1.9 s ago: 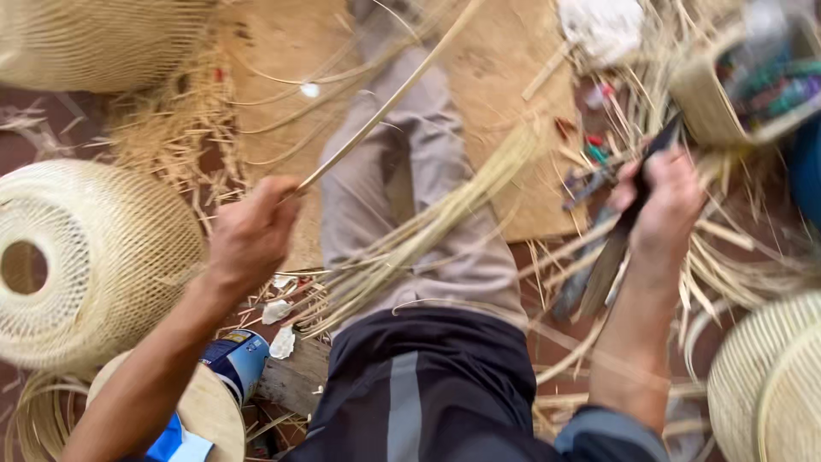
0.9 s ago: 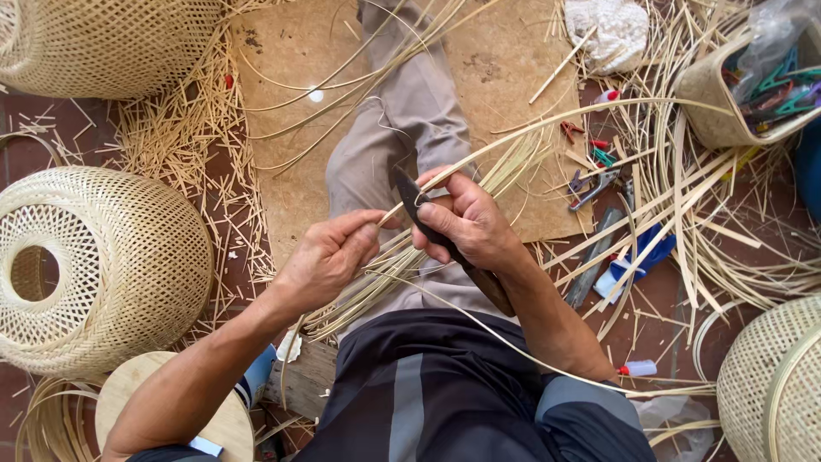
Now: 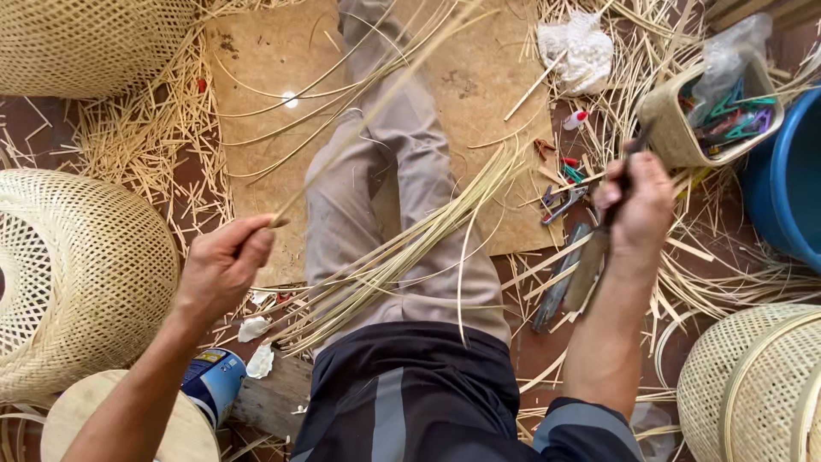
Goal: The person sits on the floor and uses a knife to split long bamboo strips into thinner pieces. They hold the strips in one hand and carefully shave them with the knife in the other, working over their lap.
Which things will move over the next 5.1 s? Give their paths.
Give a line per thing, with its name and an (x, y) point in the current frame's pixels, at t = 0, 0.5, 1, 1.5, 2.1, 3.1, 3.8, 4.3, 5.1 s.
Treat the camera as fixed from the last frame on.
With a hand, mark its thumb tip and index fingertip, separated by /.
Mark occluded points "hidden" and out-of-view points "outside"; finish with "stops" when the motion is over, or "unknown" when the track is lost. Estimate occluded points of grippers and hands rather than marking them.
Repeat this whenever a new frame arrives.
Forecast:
dark-bladed knife with wooden handle: (605, 225) (487, 260) (406, 284) (499, 238) (533, 234) (481, 276) (487, 263) (436, 278) (446, 273)
long thin bamboo strip: (378, 105) (421, 154) (517, 164) (491, 177) (460, 190) (320, 175) (509, 173) (588, 126) (563, 132)
left hand: (265, 241)/(275, 225) (304, 258)/(310, 245) (352, 254)/(365, 250) (322, 273)/(336, 275) (325, 254)/(340, 258) (382, 187)/(389, 177) (383, 237)/(392, 213) (385, 234)/(400, 227) (393, 237)/(406, 232)
right hand: (643, 159)/(629, 152) (472, 207)/(457, 200) (377, 253)/(369, 233) (489, 185)/(482, 177) (524, 184)/(514, 182) (477, 220)/(458, 192) (492, 201)/(476, 178) (414, 238)/(405, 211) (428, 228)/(423, 208)

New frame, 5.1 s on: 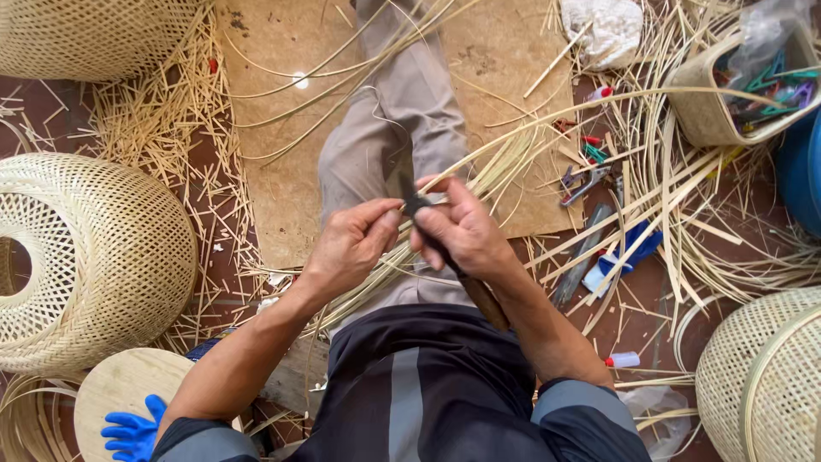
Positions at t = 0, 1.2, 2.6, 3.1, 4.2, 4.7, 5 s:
dark-bladed knife with wooden handle: (449, 254) (628, 191) (469, 252) (547, 210) (509, 204) (499, 259) (454, 257)
long thin bamboo strip: (577, 108) (449, 132) (382, 226) (355, 244) (267, 115) outside (525, 110)
left hand: (395, 217)/(408, 212) (264, 257)/(284, 249) (384, 223)/(398, 196) (343, 255)/(361, 224) (296, 98)/(320, 85) (321, 132)/(320, 104) (370, 195)/(380, 174)
right hand: (431, 208)/(426, 186) (675, 102)/(655, 106) (444, 198)/(437, 186) (542, 147)/(533, 135) (538, 139)/(506, 143) (481, 214)/(452, 189) (431, 232)/(420, 179)

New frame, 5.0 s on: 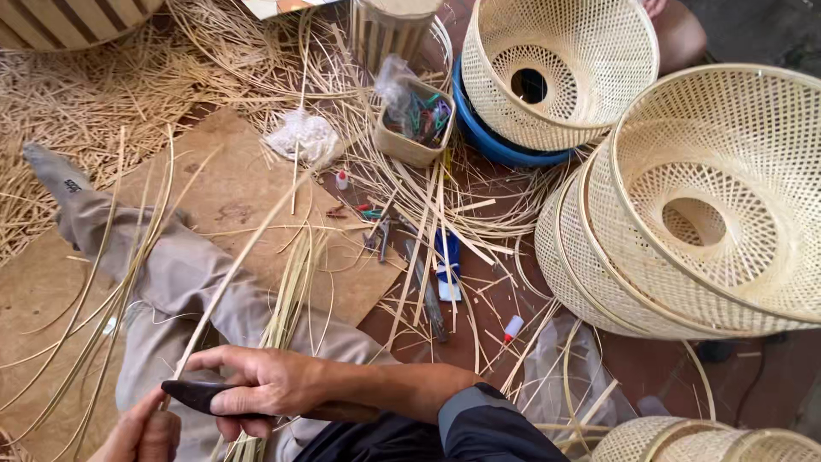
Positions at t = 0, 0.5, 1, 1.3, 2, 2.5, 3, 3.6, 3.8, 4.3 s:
dark-bladed knife with wooden handle: (263, 404) (305, 332) (313, 338) (414, 242) (318, 369) (427, 263) (374, 327) (292, 429) (244, 449) (244, 449)
long thin bamboo strip: (244, 254) (242, 311) (246, 320) (247, 333) (247, 359) (180, 427) hidden hidden hidden hidden
long thin bamboo strip: hidden hidden hidden hidden hidden hidden hidden (198, 322) (238, 296) (260, 282)
left hand: (162, 418)/(161, 391) (182, 447)/(193, 424) (188, 438)/(194, 418) (182, 445)/(184, 426) (205, 422)/(204, 401) outside/(148, 433) (177, 429)/(154, 416) (178, 458)/(166, 438) outside/(154, 442) outside/(171, 450)
right hand: (217, 406)/(182, 371) (269, 310)/(264, 309) (275, 303)/(267, 304) (402, 188)/(390, 188) (270, 339)/(260, 338) (407, 209)/(405, 217) (357, 302)/(355, 300) (248, 416)/(227, 395) (194, 447)/(168, 418) (202, 445)/(181, 428)

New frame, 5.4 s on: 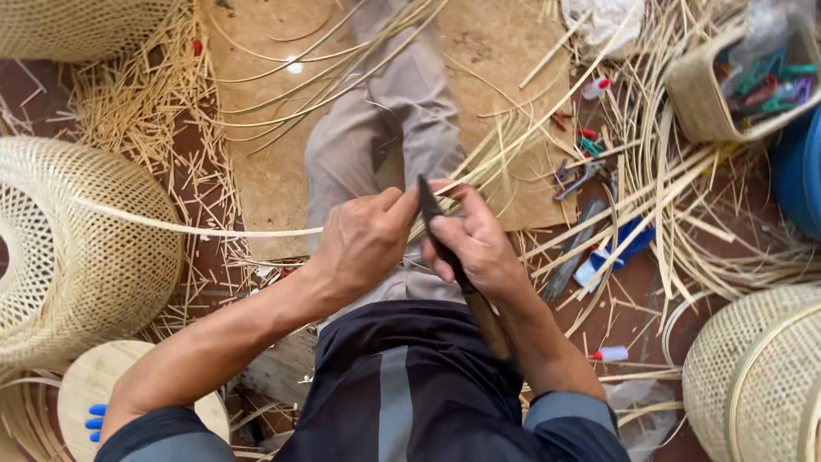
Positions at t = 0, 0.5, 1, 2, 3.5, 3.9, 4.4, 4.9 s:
dark-bladed knife with wooden handle: (462, 272) (576, 228) (651, 217) (502, 210) (601, 235) (499, 234) (563, 210) (728, 218)
long thin bamboo strip: (398, 216) (374, 244) (413, 112) hidden hidden hidden hidden hidden
long thin bamboo strip: hidden hidden hidden hidden (732, 151) (669, 113) (598, 124) (431, 37)
left hand: (407, 214)/(417, 192) (349, 249)/(372, 225) (291, 224)/(309, 223) (401, 119)/(410, 123) (492, 192)/(514, 166) (429, 197)/(443, 189) (406, 209)/(424, 205) (295, 184)/(315, 180)
right hand: (445, 219)/(440, 187) (570, 161)/(562, 161) (693, 143)/(677, 138) (513, 150)/(497, 143) (620, 173)/(606, 134) (476, 192)/(463, 165) (550, 152)/(541, 146) (819, 125)/(802, 119)

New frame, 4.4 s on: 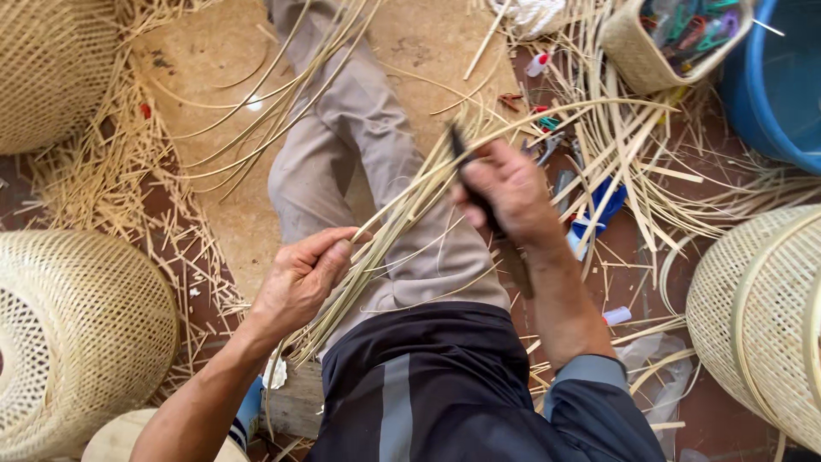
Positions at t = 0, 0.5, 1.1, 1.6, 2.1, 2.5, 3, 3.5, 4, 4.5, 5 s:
dark-bladed knife with wooden handle: (491, 216) (647, 186) (413, 267) (453, 248) (575, 192) (516, 206) (481, 178) (440, 267) (375, 270) (449, 201) (588, 159)
long thin bamboo strip: (500, 132) (334, 84) (325, 245) (317, 256) (310, 285) (397, 169) (331, 172) (82, 81) (365, 122) (441, 127) (304, 120)
left hand: (347, 247)/(366, 238) (235, 248)/(256, 239) (347, 234)/(354, 213) (308, 275)/(325, 234) (256, 317)/(289, 278) (270, 280)/(285, 277) (282, 252)/(273, 224) (138, 113)/(171, 104) (290, 231)/(301, 213) (284, 275)/(304, 263) (208, 282)/(225, 266)
right hand: (465, 166)/(457, 161) (696, 90)/(680, 87) (382, 223)/(371, 200) (419, 198)/(410, 193) (576, 116)/(569, 118) (523, 141)/(499, 142) (491, 119)/(478, 114) (422, 208)/(402, 210) (346, 239)/(329, 199) (423, 156)/(417, 155) (614, 65)/(594, 71)

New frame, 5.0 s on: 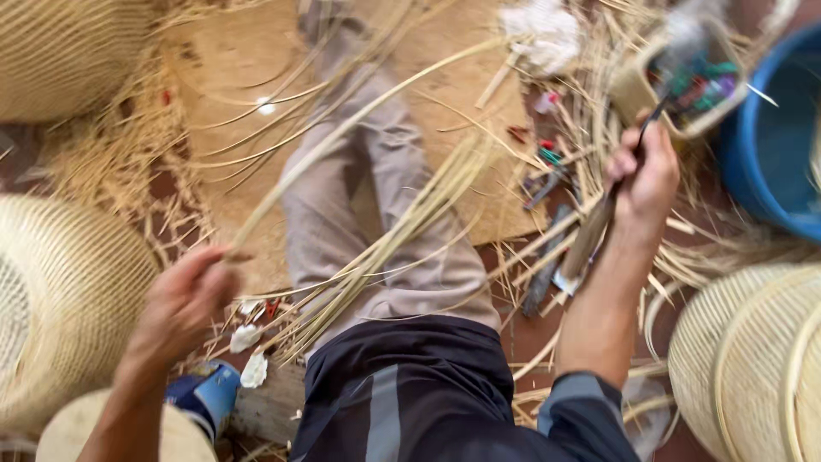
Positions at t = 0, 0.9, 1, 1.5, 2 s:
dark-bladed knife with wooden handle: (614, 195) (495, 229) (495, 223) (515, 227) (486, 248)
long thin bamboo strip: (353, 122) (329, 252) (323, 246) (317, 264) (196, 128)
left hand: (237, 262)/(255, 249) (301, 266)/(325, 235) (302, 261)/(323, 229) (312, 276)/(332, 246) (334, 223)/(339, 204)
right hand: (649, 112)/(630, 115) (463, 177)/(457, 171) (467, 169)/(462, 161) (502, 161)/(500, 161) (446, 208)/(449, 198)

